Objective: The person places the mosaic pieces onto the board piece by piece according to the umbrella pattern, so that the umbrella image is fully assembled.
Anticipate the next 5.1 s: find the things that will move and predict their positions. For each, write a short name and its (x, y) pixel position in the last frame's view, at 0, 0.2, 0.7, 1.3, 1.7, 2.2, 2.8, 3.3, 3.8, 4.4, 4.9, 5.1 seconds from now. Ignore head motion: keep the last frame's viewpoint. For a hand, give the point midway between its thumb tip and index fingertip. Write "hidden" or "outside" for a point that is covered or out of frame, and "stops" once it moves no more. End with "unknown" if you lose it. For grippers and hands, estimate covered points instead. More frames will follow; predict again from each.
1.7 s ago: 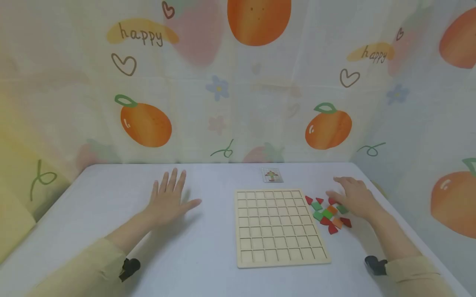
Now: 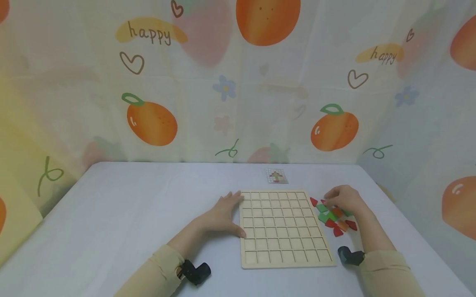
small red triangle tile: (324, 202) (323, 202) (322, 200) (316, 186) (299, 184) (280, 194) (275, 203) stops
right hand: (321, 201) (320, 202) (319, 202) (308, 186) (294, 183) (276, 193) (271, 201) (271, 201) (271, 202) (273, 200) (282, 194) (289, 191)

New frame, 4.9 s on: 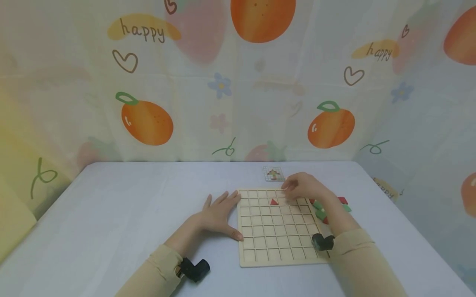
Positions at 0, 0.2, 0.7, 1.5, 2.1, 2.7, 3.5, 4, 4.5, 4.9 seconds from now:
red quarter-circle tile: (334, 200) (334, 200) (334, 200) (334, 200) (335, 200) (333, 198) (328, 197) (309, 189) (293, 195) (284, 199)
right hand: (279, 193) (287, 189) (310, 186) (327, 196) (326, 199) (326, 198) (321, 193) (302, 187) (287, 194) (280, 198)

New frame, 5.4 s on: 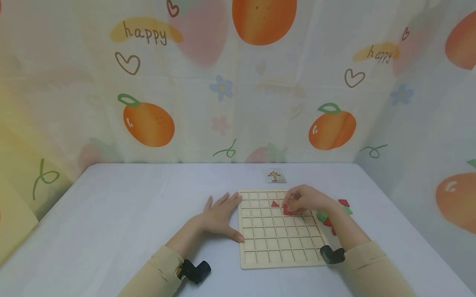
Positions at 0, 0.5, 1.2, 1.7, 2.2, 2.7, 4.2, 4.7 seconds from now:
right hand: (281, 207) (280, 208) (280, 209) (284, 202) (298, 192) (307, 197) (307, 198) (302, 192)

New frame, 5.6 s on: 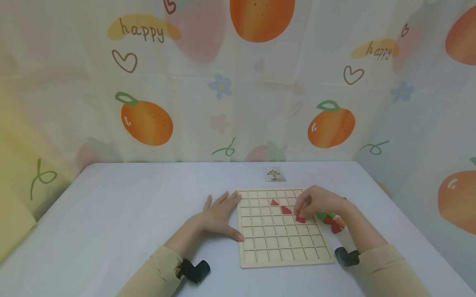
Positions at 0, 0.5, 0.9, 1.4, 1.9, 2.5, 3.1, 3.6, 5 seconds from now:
green square tile: hidden hidden hidden hidden (346, 209) (346, 209) (345, 207) (346, 208) (316, 195)
right hand: (291, 213) (290, 214) (290, 214) (293, 203) (311, 194) (333, 201) (338, 207) (340, 210) (310, 193)

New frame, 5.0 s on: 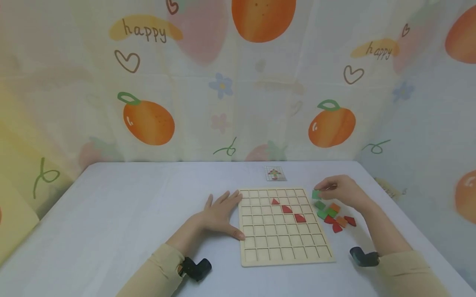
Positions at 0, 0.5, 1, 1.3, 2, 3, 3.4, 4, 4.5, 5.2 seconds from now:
green square tile: (316, 195) (288, 195) (279, 201) (277, 207) stops
right hand: (311, 192) (284, 192) (275, 197) (273, 202) (273, 205) (280, 196) (292, 190) (314, 186) (327, 185) (321, 190)

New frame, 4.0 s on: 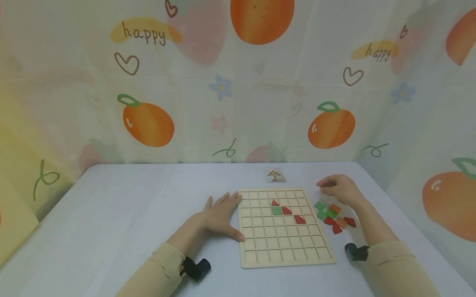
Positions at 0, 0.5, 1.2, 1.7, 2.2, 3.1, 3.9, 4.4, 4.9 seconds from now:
green square tile: (320, 206) (320, 206) (320, 206) (320, 206) (318, 205) (317, 203) (300, 202) (291, 213) (291, 217)
right hand: (313, 187) (326, 186) (321, 191) (313, 202) (312, 204) (311, 203) (294, 199) (285, 210) (284, 213)

